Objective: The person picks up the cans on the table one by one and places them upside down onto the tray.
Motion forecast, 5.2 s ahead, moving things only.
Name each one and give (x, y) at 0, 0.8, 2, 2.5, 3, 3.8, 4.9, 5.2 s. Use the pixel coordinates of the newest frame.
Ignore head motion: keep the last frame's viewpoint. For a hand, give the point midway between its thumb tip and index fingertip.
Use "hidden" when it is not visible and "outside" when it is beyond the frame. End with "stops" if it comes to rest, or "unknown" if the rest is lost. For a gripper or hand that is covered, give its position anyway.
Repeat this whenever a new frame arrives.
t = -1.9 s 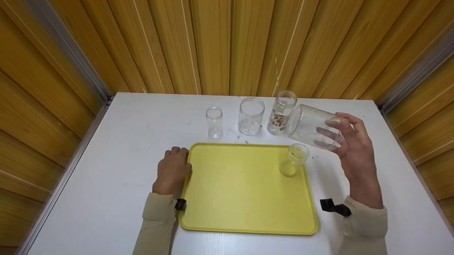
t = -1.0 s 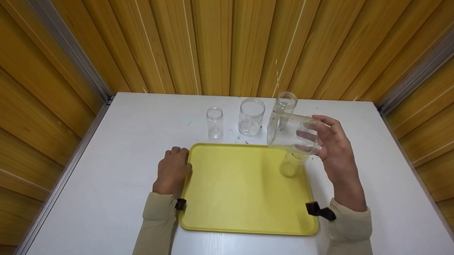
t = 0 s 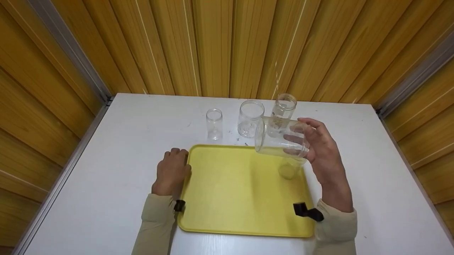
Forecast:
large wide clear plastic can: (282, 137) (280, 137) (273, 139) (269, 140) (267, 142) (266, 142) (262, 145) (257, 144)
left hand: (191, 162) (195, 146) (220, 132) (235, 132) (249, 133) (253, 135) (249, 139) (245, 138)
right hand: (307, 126) (304, 126) (296, 127) (292, 128) (289, 129) (287, 129) (285, 134) (295, 131)

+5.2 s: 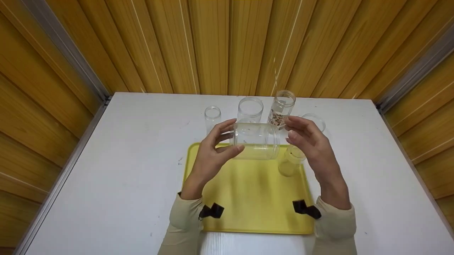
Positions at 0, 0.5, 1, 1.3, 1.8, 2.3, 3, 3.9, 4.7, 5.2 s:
large wide clear plastic can: (255, 141) (247, 140) (238, 140) (232, 138) (227, 140) (223, 141) (219, 144) (217, 145) stops
left hand: (243, 136) (235, 133) (227, 134) (222, 133) (218, 135) (216, 136) (216, 138) stops
right hand: (294, 128) (303, 127) (313, 129) (320, 134) (326, 138) (325, 145) (321, 149) (312, 156) (308, 159) (306, 161)

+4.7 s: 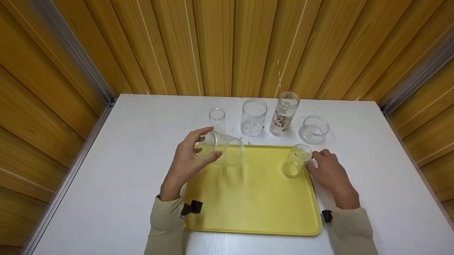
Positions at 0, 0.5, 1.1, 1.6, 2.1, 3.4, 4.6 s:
large wide clear plastic can: (222, 148) (221, 148) (216, 150) (211, 153) (208, 156) stops
left hand: (221, 142) (220, 143) (217, 144) (214, 147) (215, 149) (219, 155) (221, 143)

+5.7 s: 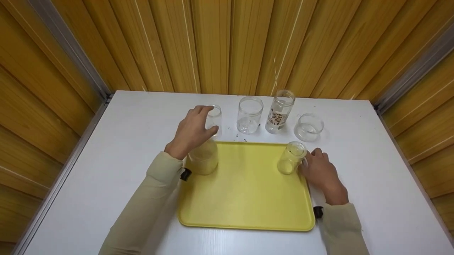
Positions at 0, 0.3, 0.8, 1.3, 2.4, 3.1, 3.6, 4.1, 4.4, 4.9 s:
slim clear plastic can: (214, 121) (214, 121) (214, 121) (214, 122) (213, 122) (214, 118) (217, 120) (225, 124) (229, 128) (232, 133)
left hand: (219, 119) (219, 115) (220, 114) (223, 114) (221, 114) (215, 110) (212, 114) (213, 120) (215, 125) (215, 133)
right hand: (305, 161) (304, 160) (303, 160) (303, 160) (303, 159) (304, 159) (306, 160) (318, 152) (319, 143) (299, 140)

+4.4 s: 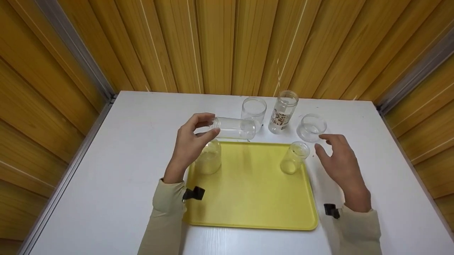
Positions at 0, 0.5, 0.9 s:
slim clear plastic can: (234, 128) (237, 133) (244, 140)
left hand: (220, 125) (220, 133) (226, 138)
right hand: (322, 144) (303, 140) (286, 143)

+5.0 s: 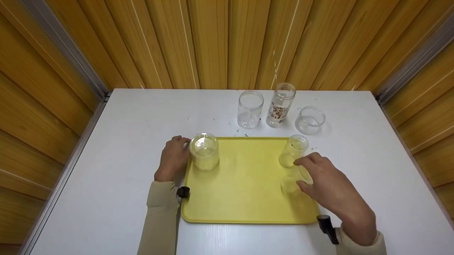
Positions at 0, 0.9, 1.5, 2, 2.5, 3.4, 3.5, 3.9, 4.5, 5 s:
right hand: (300, 177) (300, 181) (299, 180) (310, 163) (328, 148) (322, 128) (320, 126) (316, 119) (313, 115) (308, 115)

